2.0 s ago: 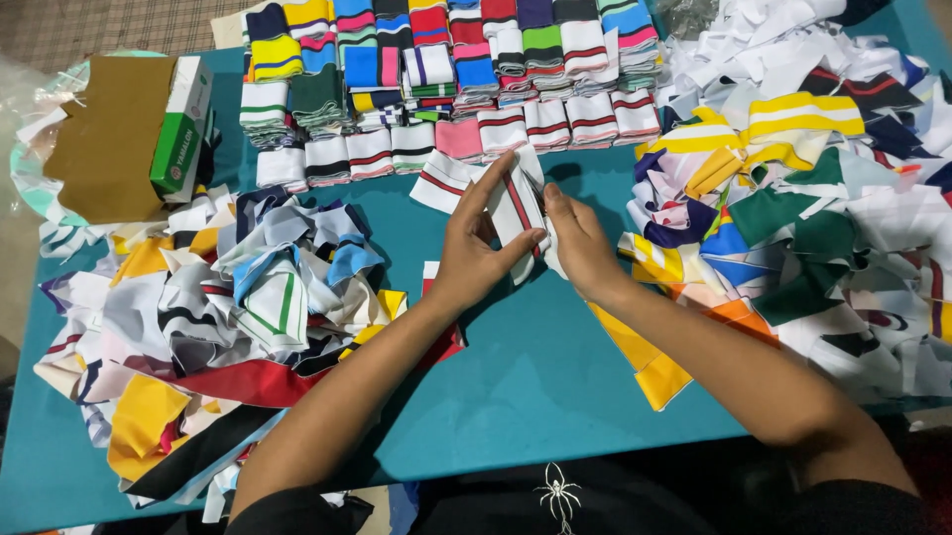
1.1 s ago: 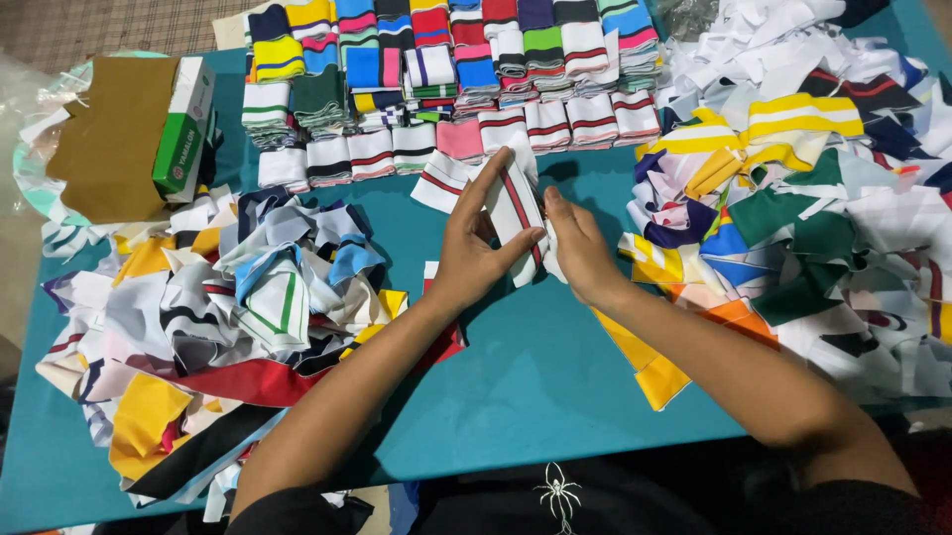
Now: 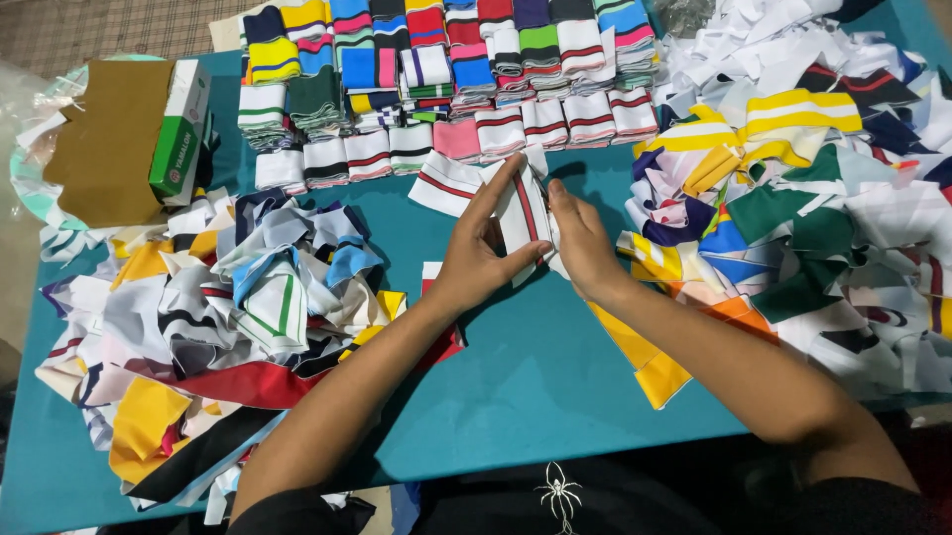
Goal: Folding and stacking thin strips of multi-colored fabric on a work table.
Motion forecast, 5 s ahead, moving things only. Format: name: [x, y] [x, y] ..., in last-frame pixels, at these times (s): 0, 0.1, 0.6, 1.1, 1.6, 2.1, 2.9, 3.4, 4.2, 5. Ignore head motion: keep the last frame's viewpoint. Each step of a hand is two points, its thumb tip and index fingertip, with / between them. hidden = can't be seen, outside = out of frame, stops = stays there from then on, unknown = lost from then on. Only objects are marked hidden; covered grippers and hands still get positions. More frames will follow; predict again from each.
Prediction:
white fabric strip with red stripe: [524, 211] [523, 211] [527, 211] [530, 215] [538, 222] [515, 206] [507, 209] [503, 198] [525, 197] [508, 183]
thread snips with white handle: [553, 230] [553, 230] [556, 226] [558, 225] [581, 167] [575, 170] [557, 189] [554, 188] [575, 171] [565, 221]
left hand: [546, 243]/[513, 153] [546, 243]/[513, 153] [547, 247]/[515, 153] [551, 248]/[517, 155] [545, 245]/[510, 157] [491, 200]/[491, 148] [479, 194]/[499, 152] [511, 209]/[495, 155] [505, 180]/[521, 149] [522, 183]/[500, 138]
right hand: [552, 182]/[550, 186] [553, 183]/[549, 183] [553, 174]/[564, 186] [560, 177]/[557, 180] [551, 166]/[548, 174] [536, 189]/[540, 179] [527, 208]/[527, 192] [528, 204]/[533, 196] [547, 182]/[551, 180] [561, 180]/[554, 225]

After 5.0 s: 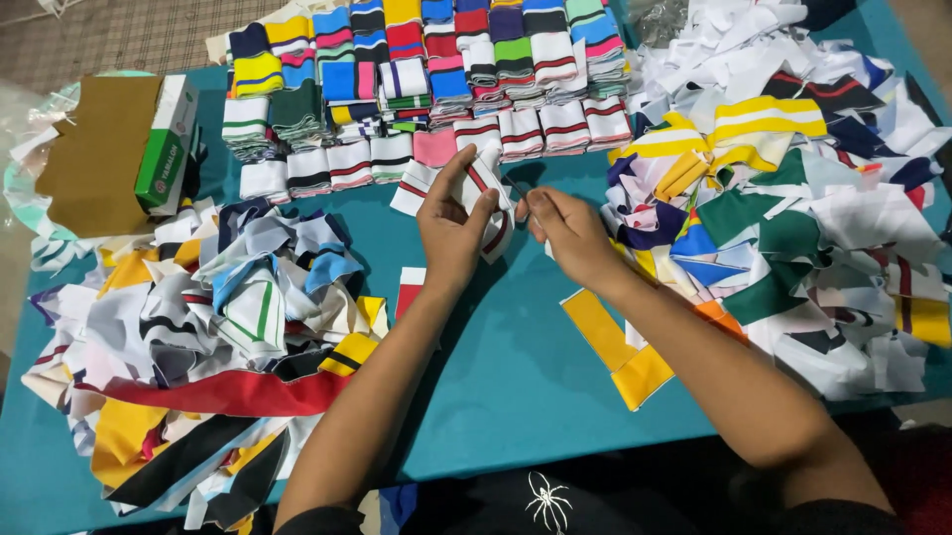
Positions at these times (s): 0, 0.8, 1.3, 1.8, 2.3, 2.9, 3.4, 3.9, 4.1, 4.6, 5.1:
white fabric strip with red stripe: [482, 190] [501, 188] [499, 189] [508, 192] [495, 186] [478, 184] [489, 184] [498, 188] [498, 187] [502, 189] [506, 187]
thread snips with white handle: [538, 226] [538, 228] [543, 229] [542, 226] [538, 216] [536, 206] [532, 220] [535, 224] [535, 219] [534, 227] [538, 226]
left hand: [496, 190]/[472, 147] [527, 210]/[486, 145] [526, 210]/[484, 141] [534, 217]/[499, 143] [505, 194]/[474, 140] [485, 182]/[459, 140] [510, 199]/[470, 142] [520, 205]/[479, 143] [518, 204]/[474, 140] [530, 213]/[488, 145] [527, 211]/[485, 142]
right hand: [533, 186]/[528, 230] [538, 185]/[529, 226] [548, 179]/[535, 220] [545, 181]/[537, 216] [536, 171]/[523, 214] [541, 178]/[534, 227] [539, 186]/[520, 207] [538, 180]/[525, 223] [536, 179]/[523, 219] [539, 188]/[531, 188] [542, 183]/[533, 183]

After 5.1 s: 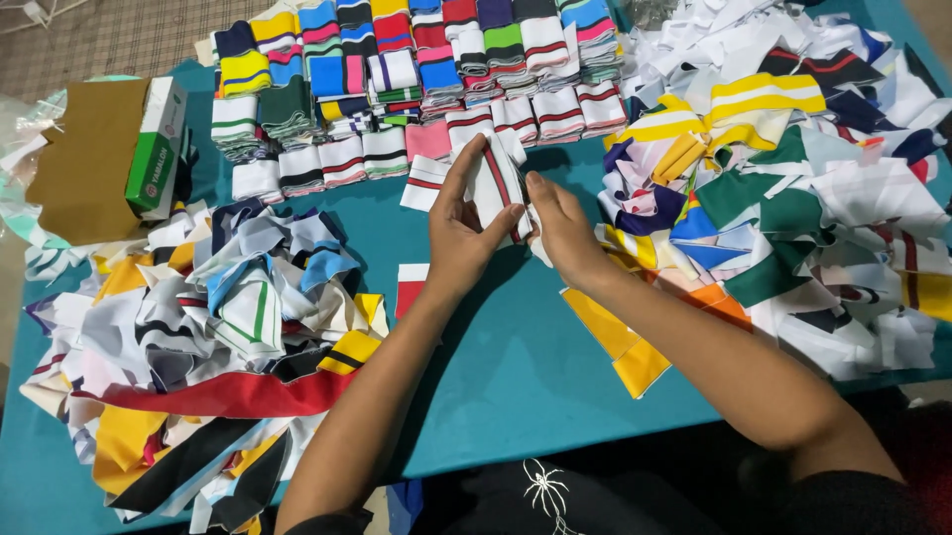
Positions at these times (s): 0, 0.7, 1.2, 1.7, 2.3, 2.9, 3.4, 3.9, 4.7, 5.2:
white fabric strip with red stripe: [498, 181] [499, 183] [512, 190] [490, 186] [513, 206] [499, 202] [528, 193] [519, 205] [480, 206] [493, 207]
thread snips with white handle: [533, 220] [531, 222] [541, 214] [546, 201] [559, 168] [540, 182] [588, 162] [569, 173] [584, 164] [535, 209]
thin white fabric offcut: hidden hidden hidden hidden hidden hidden hidden hidden [525, 191] [575, 183]
left hand: [520, 204]/[476, 136] [525, 206]/[478, 136] [537, 216]/[495, 142] [503, 199]/[455, 139] [495, 184]/[506, 156] [499, 187]/[481, 145] [458, 183]/[485, 181] [499, 192]/[499, 238] [465, 167]/[463, 222] [484, 189]/[417, 134]
right hand: [534, 176]/[527, 177] [520, 172]/[528, 179] [534, 167]/[540, 169] [555, 161]/[535, 192] [526, 173]/[532, 174] [511, 201]/[523, 204] [556, 188]/[568, 189] [542, 204]/[548, 196] [544, 161]/[550, 153] [534, 184]/[519, 216]

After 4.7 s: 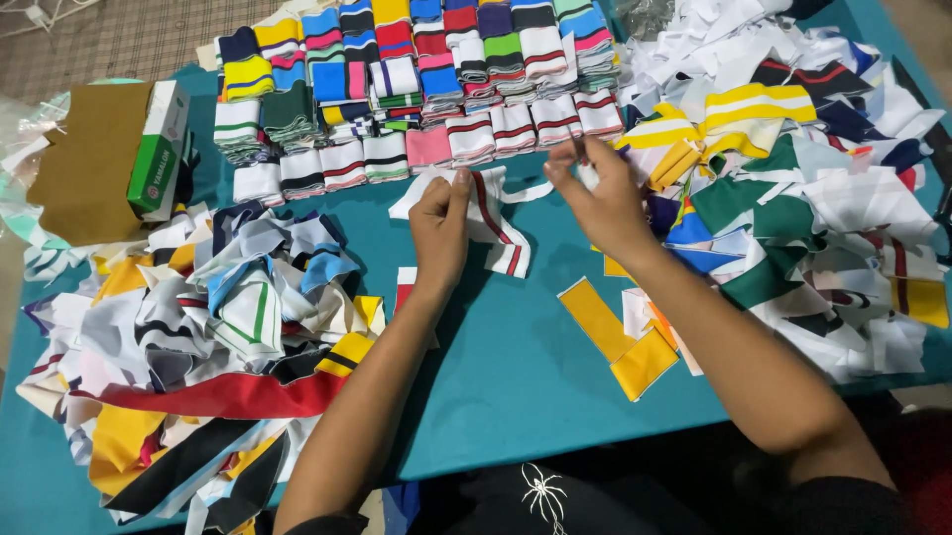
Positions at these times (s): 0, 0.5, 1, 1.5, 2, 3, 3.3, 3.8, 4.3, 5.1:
white fabric strip with red stripe: [482, 208] [495, 208] [494, 208] [494, 197] [495, 193] [495, 194] [498, 196] [493, 193] [503, 197] [500, 212]
thread snips with white handle: [585, 168] [536, 211] [527, 212] [529, 218] [531, 219] [534, 221] [534, 220] stops
thin white fabric offcut: [527, 193] [578, 187] stops
left hand: [468, 169]/[465, 223] [486, 191]/[421, 136] [491, 192]/[477, 155] [511, 203]/[483, 147] [515, 208]/[477, 145] [510, 206]/[474, 143] [514, 208]/[477, 143] [509, 204]/[468, 139] [525, 215]/[488, 141] [478, 186]/[463, 144]
right hand: [545, 165]/[551, 156] [536, 187]/[520, 218] [531, 194]/[508, 217] [534, 180]/[507, 204] [534, 184]/[521, 215] [531, 184]/[514, 199] [534, 185]/[518, 200] [533, 181]/[522, 210] [536, 187]/[520, 188] [531, 183]/[520, 213]

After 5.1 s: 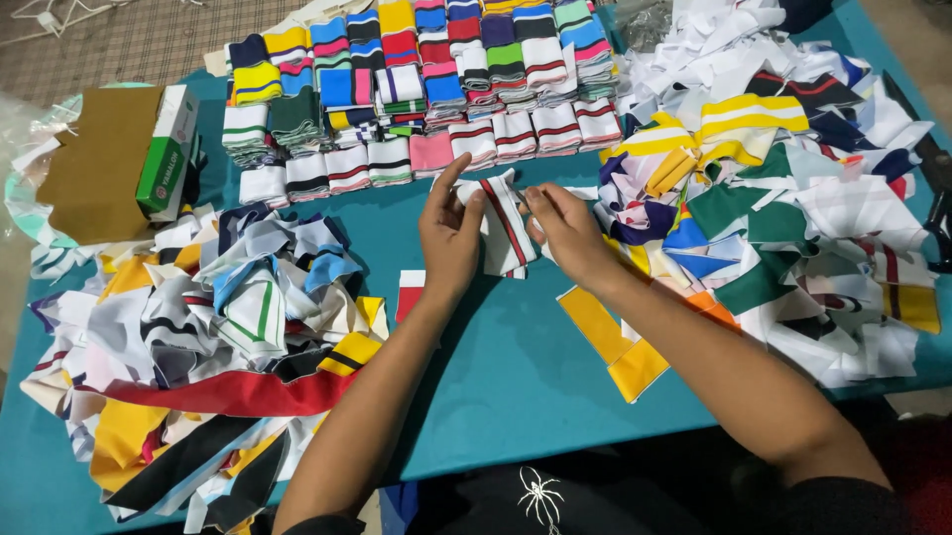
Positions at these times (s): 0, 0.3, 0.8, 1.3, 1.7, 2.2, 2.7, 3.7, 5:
thread snips with white handle: [534, 218] [557, 194] [564, 189] [537, 212] [538, 227] [532, 228] stops
thin white fabric offcut: hidden [528, 171] [529, 169] [557, 186] stops
left hand: [478, 192]/[464, 151] [481, 204]/[460, 155] [488, 197]/[474, 161] [500, 204]/[478, 156] [505, 205]/[476, 153] [496, 204]/[468, 153] [507, 210]/[481, 154] stops
right hand: [529, 189]/[519, 219] [522, 196]/[528, 182] [535, 196]/[537, 179] [538, 178]/[541, 234] [529, 186]/[527, 241] [527, 193]/[530, 251] [529, 184]/[530, 245] stops

